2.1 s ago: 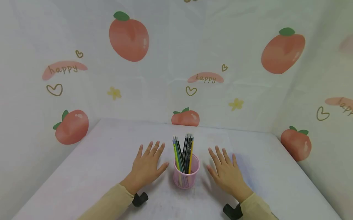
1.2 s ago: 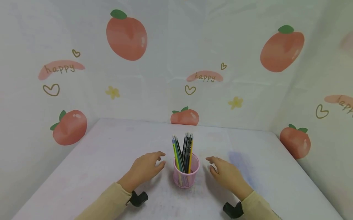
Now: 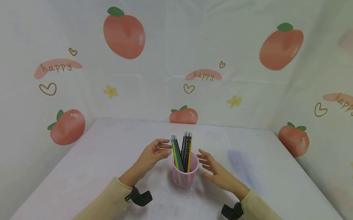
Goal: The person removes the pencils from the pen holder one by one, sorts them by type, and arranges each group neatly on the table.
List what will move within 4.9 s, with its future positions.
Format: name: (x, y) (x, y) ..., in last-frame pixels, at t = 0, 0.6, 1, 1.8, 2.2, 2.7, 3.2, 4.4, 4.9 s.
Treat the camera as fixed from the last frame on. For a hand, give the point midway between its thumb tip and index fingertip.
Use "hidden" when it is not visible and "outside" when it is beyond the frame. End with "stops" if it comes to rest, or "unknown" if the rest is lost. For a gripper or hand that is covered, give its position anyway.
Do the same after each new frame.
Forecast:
neon yellow-green pencil: (176, 161) (176, 161) (176, 161) (176, 160) (176, 161) (175, 157) (157, 128) (157, 165) (158, 167)
left hand: (169, 148) (171, 152) (172, 154) (173, 155) (173, 155) (171, 150) (150, 119) (157, 155) (159, 158)
right hand: (197, 162) (189, 168) (188, 169) stops

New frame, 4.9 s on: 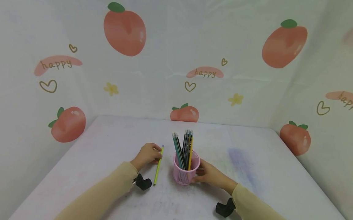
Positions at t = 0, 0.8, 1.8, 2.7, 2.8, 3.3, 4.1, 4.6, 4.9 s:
teal striped pencil: hidden hidden (179, 157) (179, 157) (179, 157) (179, 156) (169, 139) (155, 141) (152, 157)
left hand: (160, 156) (160, 155) (160, 144) (171, 144) (172, 144) (174, 145) (159, 122) (151, 124) (153, 139)

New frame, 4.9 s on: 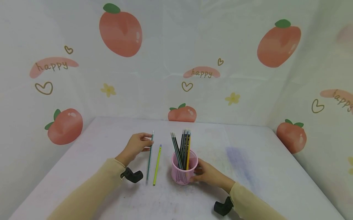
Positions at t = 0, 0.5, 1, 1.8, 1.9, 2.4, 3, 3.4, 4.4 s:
teal striped pencil: (150, 158) (150, 165) (151, 166) stops
left hand: (151, 140) (152, 150) (152, 152) (153, 152) (153, 153) (153, 153) (152, 146) (160, 137) (172, 146)

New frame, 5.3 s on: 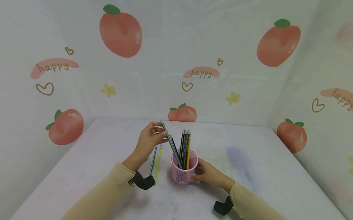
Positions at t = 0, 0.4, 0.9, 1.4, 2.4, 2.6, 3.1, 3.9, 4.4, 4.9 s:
teal striped pencil: (171, 145) (155, 131) (147, 155) (145, 166) (146, 167) (146, 167) (145, 168) (145, 173) stops
left hand: (163, 130) (146, 116) (147, 136) (147, 151) (149, 153) (148, 153) (148, 153) (148, 145) (158, 138) (167, 144)

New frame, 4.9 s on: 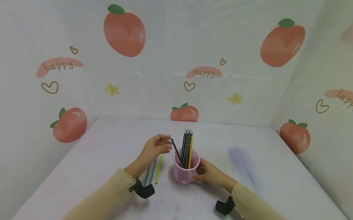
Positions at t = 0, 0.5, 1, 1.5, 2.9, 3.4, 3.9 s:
black pencil: (178, 155) (178, 154) (178, 154) (171, 140) (143, 164) stops
left hand: (169, 143) (174, 147) (174, 147) (163, 128) (145, 149) (146, 152) (146, 153)

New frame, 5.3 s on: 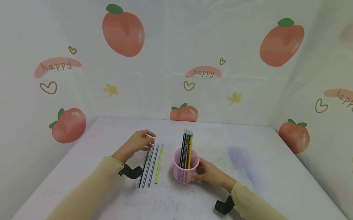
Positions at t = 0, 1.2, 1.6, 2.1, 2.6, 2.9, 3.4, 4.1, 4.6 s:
left hand: (152, 139) (180, 143) (182, 145) (178, 145) (176, 146) (177, 146) (178, 148) (179, 146) (179, 144)

